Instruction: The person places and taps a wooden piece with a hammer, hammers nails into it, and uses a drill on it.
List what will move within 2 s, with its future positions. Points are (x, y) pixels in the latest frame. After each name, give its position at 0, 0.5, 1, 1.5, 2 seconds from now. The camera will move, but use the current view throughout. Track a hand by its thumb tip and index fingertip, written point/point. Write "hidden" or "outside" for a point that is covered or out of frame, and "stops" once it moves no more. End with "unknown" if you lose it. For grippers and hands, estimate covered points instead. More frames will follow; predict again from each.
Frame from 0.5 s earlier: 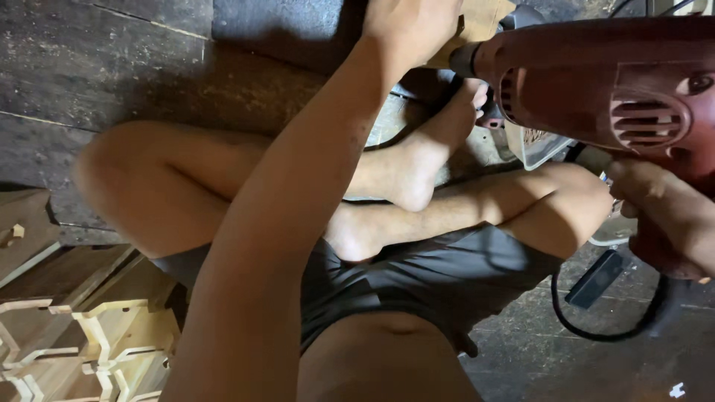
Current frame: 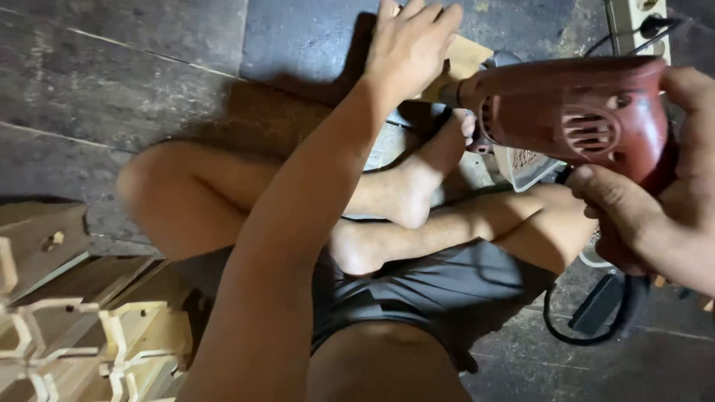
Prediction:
red electric drill: (575, 117) outside (533, 357) (539, 373) (539, 373)
left hand: (448, 39)/(451, 26) (440, 75)/(448, 57) (424, 79)/(424, 82) (433, 85)/(431, 80) (433, 104)/(429, 101)
right hand: (583, 178)/(622, 104) (702, 309)/(685, 299) (517, 377)/(501, 360) (577, 315)/(610, 321) (483, 130)/(522, 99)

